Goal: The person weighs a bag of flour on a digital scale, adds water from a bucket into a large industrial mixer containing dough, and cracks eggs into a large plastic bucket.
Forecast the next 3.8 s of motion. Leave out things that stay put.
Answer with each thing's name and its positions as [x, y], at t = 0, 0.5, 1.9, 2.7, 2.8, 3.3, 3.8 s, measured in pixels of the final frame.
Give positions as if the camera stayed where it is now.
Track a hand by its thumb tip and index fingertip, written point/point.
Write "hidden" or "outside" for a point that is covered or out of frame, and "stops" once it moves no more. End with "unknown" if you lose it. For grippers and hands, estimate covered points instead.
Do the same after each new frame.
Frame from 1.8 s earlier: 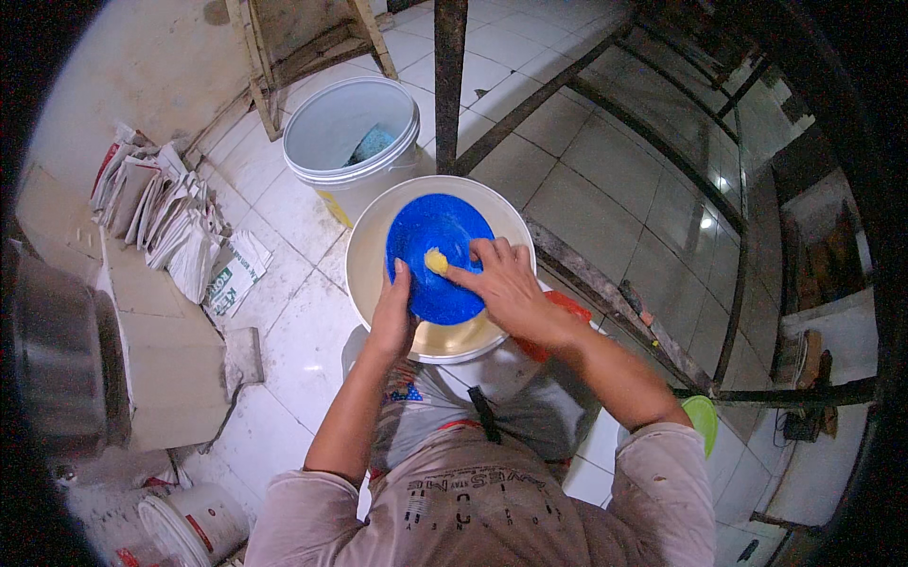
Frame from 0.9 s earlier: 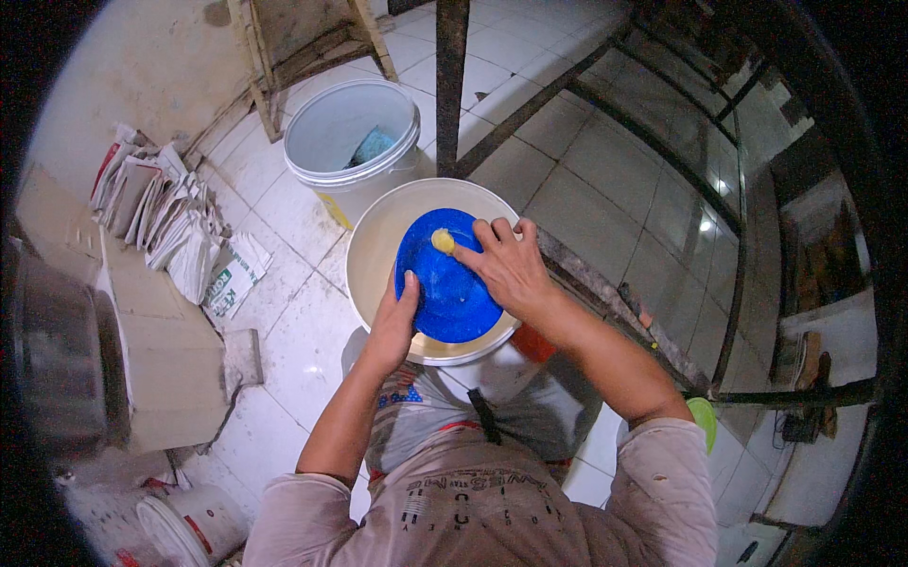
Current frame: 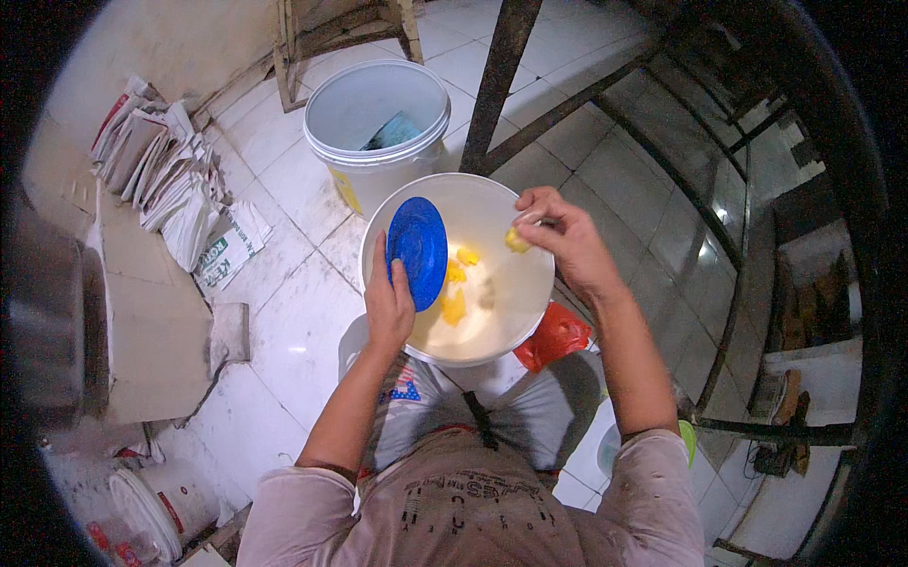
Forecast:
small lump of yellow butter: [516, 240] [470, 256] stops
left hand: [396, 261]/[378, 231] [400, 259]/[382, 230] [514, 248]/[515, 205] [435, 287]/[434, 262] [434, 285]/[436, 261] [422, 285]/[427, 264] [426, 285]/[431, 265]
right hand: [518, 231]/[527, 232] [515, 281]/[513, 274] unknown

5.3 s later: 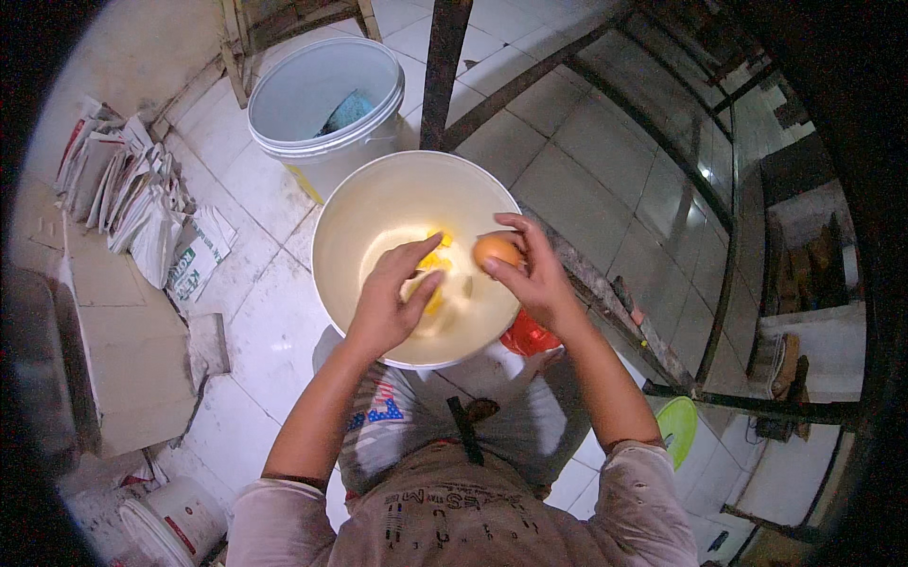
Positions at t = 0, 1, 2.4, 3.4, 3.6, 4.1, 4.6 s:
brown egg: [497, 252] [425, 210] [350, 258] hidden hidden hidden hidden
left hand: [437, 278]/[438, 241] [387, 238]/[385, 190] [357, 269]/[351, 243] [376, 271]/[362, 249] stops
right hand: [488, 262]/[495, 222] [476, 227]/[476, 179] [437, 258]/[440, 259] [442, 272]/[445, 270] [439, 282]/[445, 279] [436, 286]/[441, 285] [433, 289]/[440, 284]

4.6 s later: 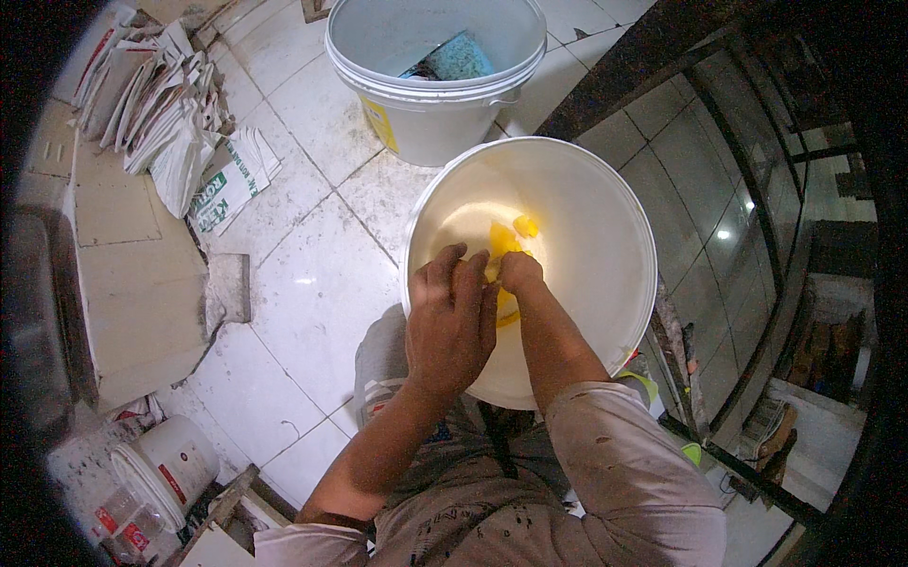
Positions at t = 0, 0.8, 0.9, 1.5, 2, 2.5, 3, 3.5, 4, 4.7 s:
brown egg: hidden [506, 280] [531, 290] [539, 297] [504, 315] [507, 314] [504, 316] [507, 312] [515, 307] [524, 281]
brown egg: hidden hidden hidden hidden hidden hidden hidden hidden [648, 314] [583, 264]
left hand: [487, 287]/[480, 253] [466, 236]/[517, 251] [486, 242]/[540, 257] [573, 295]/[546, 277] [518, 321]/[509, 298] [516, 318]/[513, 295] [513, 319]/[509, 297] [515, 320]/[508, 302] [524, 322]/[515, 299] [571, 290]/[565, 233]
right hand: [502, 274]/[509, 270] [587, 282]/[566, 263] [578, 315]/[561, 284] [671, 317]/[670, 302] [583, 323]/[581, 320] [583, 334]/[595, 344] [576, 322]/[595, 323] [579, 342]/[595, 335] [640, 330]/[661, 294] [598, 294]/[601, 240]

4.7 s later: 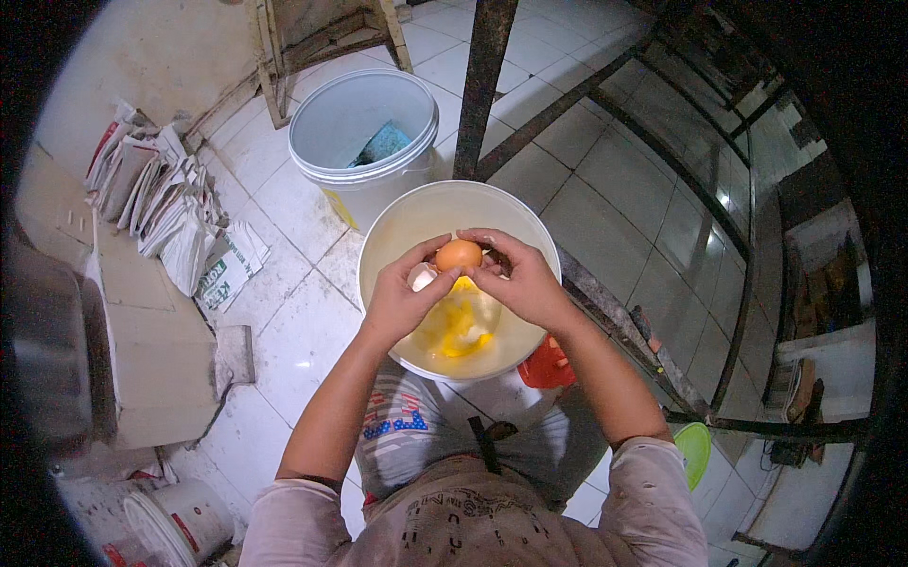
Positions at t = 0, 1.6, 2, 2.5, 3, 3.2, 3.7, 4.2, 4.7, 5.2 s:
brown egg: [423, 279] [448, 297] [449, 313] [433, 329] [435, 323] [442, 325] [444, 311] [424, 275] [434, 270] [436, 276]
brown egg: [458, 257] [489, 270] [452, 311] [435, 330] [437, 323] [443, 325] [445, 311] [425, 275] [434, 270] [436, 276]
brown egg: hidden hidden hidden hidden [559, 351] [598, 346] [550, 277] [464, 259] [468, 252] [499, 207]
left hand: [455, 276]/[447, 242] [427, 250]/[461, 255] [444, 285]/[454, 292] [457, 330]/[436, 308] [456, 321]/[434, 301] [457, 320]/[445, 305] [469, 314]/[461, 290] [455, 279]/[449, 247] [461, 275]/[455, 238] [451, 253]/[487, 199]
right hand: [469, 271]/[466, 236] [491, 280]/[505, 256] [487, 335]/[518, 300] [567, 352]/[561, 347] [555, 358]/[560, 354] [589, 346]/[600, 331] [544, 289]/[553, 256] [474, 278]/[469, 241] [476, 272]/[472, 230] [524, 247]/[507, 211]

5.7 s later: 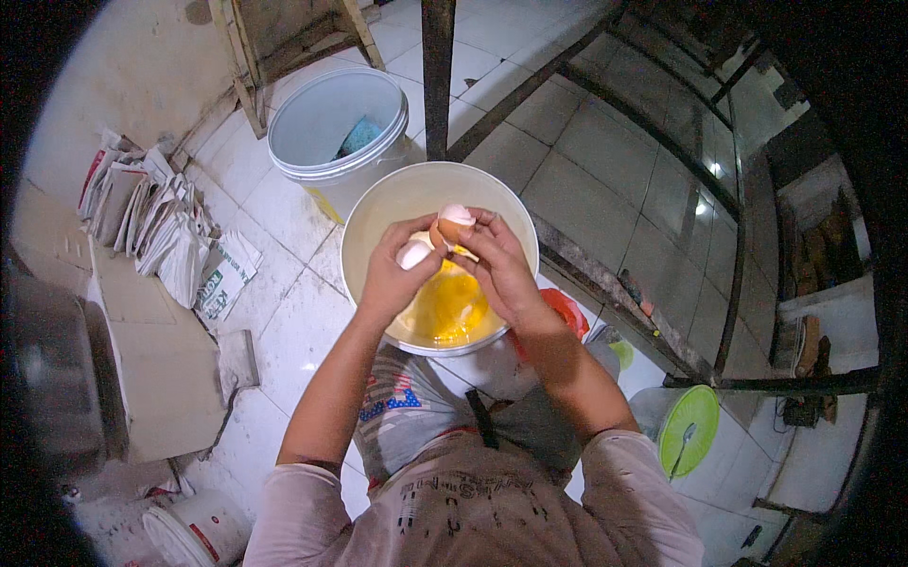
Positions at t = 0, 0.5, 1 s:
left hand: [440, 253]/[432, 220] [400, 215]/[440, 206] [427, 226]/[433, 225]
right hand: [464, 229]/[465, 215] [439, 250]/[458, 217] [471, 260]/[483, 236]

